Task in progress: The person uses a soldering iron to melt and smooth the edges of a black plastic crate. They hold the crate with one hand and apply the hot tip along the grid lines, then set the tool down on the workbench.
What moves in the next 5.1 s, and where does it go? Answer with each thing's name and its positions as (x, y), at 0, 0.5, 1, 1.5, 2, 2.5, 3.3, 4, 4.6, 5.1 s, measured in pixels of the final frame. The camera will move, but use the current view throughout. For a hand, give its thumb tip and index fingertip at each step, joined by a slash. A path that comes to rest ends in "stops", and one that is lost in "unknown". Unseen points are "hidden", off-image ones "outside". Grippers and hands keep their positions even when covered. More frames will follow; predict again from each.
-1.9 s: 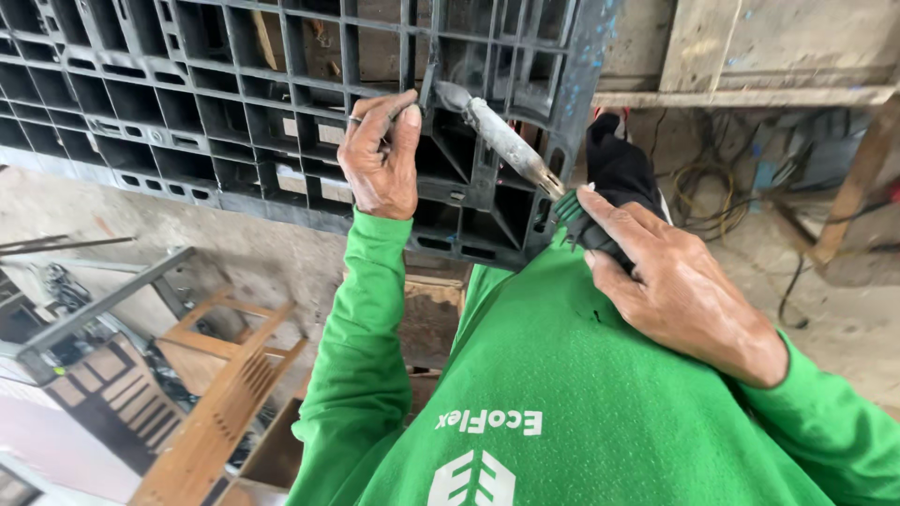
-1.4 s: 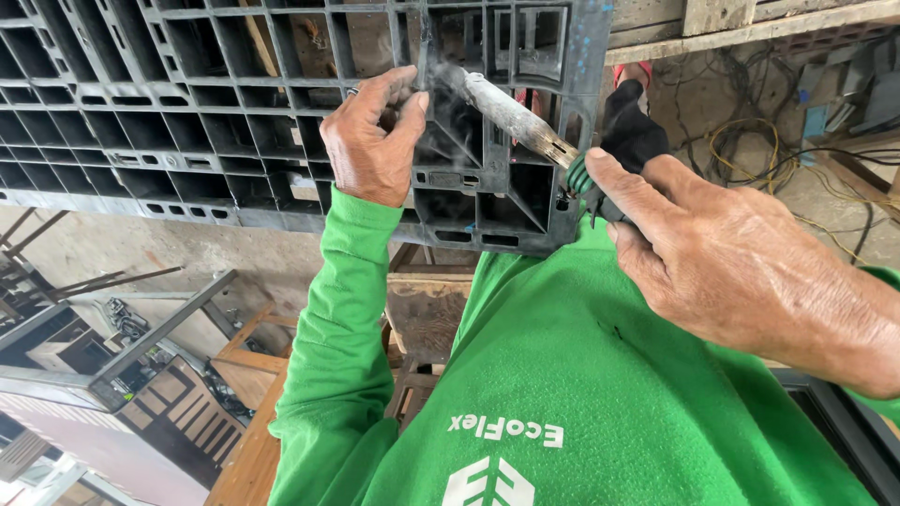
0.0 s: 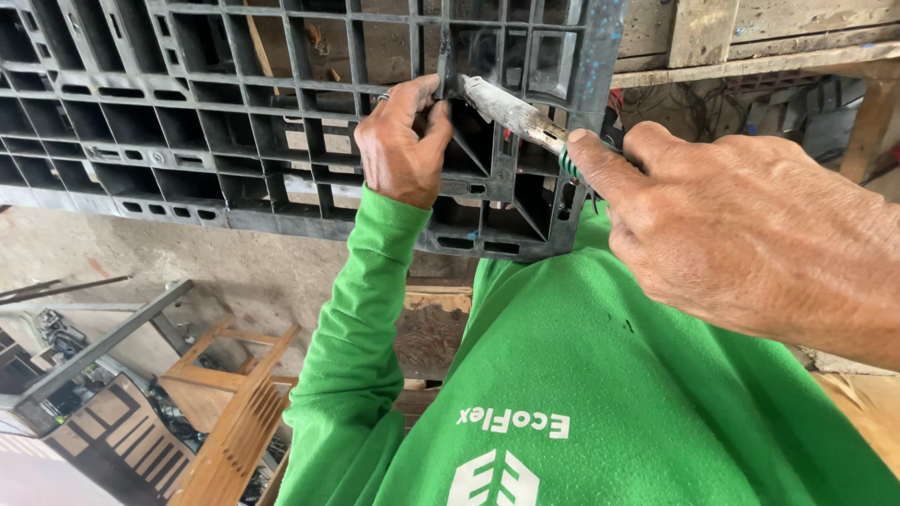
soldering iron with green and black handle: (555, 146) (593, 153) (586, 147) (581, 147) (574, 142) (597, 143) (582, 143) (577, 141) (559, 143) (598, 141)
right hand: (629, 242)/(611, 147) (663, 233)/(640, 159) (650, 228)/(629, 152) (640, 229)/(617, 149) (636, 227)/(599, 154) (674, 218)/(644, 158) (649, 227)/(618, 157) (637, 226)/(604, 156) (630, 223)/(595, 153) (668, 222)/(637, 157)

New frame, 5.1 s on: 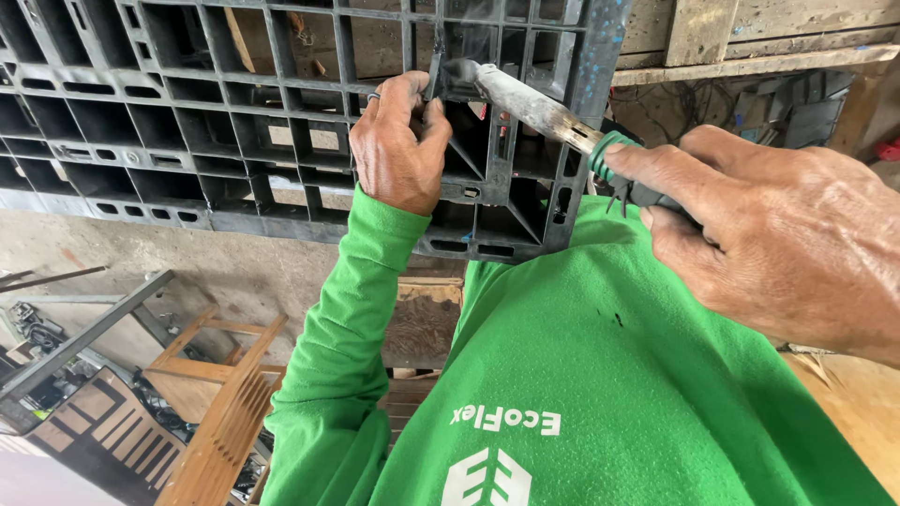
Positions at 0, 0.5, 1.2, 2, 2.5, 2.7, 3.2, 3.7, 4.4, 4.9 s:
right hand: (656, 225)/(625, 159) (658, 224)/(625, 158) (664, 223)/(632, 158) (645, 225)/(619, 161) (641, 231)/(612, 157) (638, 230)/(612, 156) (641, 228)/(608, 156) (639, 228)/(608, 156) (662, 226)/(626, 159) (664, 225)/(634, 157)

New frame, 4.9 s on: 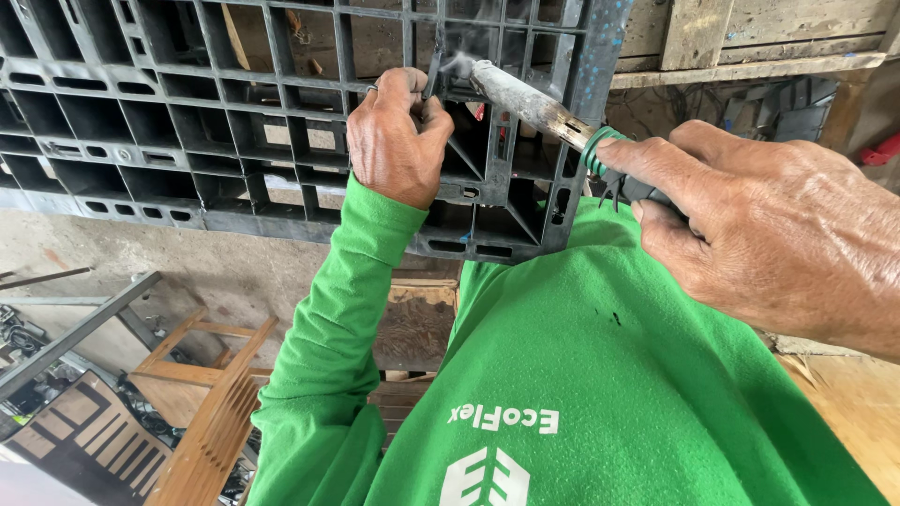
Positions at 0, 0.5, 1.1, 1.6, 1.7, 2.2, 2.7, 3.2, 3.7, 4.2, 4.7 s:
small black plastic strip: (432, 79) (433, 77) (435, 78) (437, 79) (437, 80) (437, 79) (440, 80) (439, 81) (438, 79) (433, 76) (368, 153)
left hand: (435, 102)/(421, 85) (437, 104)/(423, 85) (438, 104)/(424, 85) (439, 105)/(426, 84) (439, 106)/(426, 85) (439, 105)/(427, 85) (440, 107)/(429, 87) (441, 106)/(429, 88) (442, 105)/(427, 88) (437, 101)/(422, 85) (372, 179)/(357, 168)
right hand: (653, 221)/(624, 154) (658, 215)/(628, 153) (651, 221)/(623, 153) (646, 222)/(623, 155) (646, 223)/(622, 155) (646, 223)/(620, 157) (643, 224)/(617, 159) (642, 223)/(617, 158) (638, 226)/(611, 154) (639, 218)/(614, 146) (658, 192)/(630, 117)

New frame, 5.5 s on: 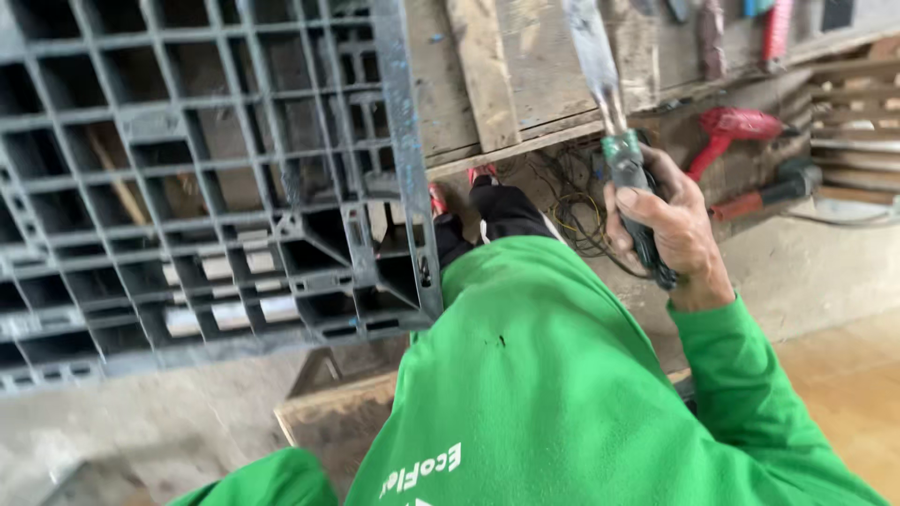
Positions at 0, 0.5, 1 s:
soldering iron with green and black handle: (617, 138) (744, 149) outside
small black plastic strip: (485, 163) (664, 86) outside
left hand: (125, 301)/(97, 286) (641, 92)/(641, 79) outside
right hand: (626, 199)/(620, 157) (733, 187)/(732, 165) (879, 33)/(881, 28)

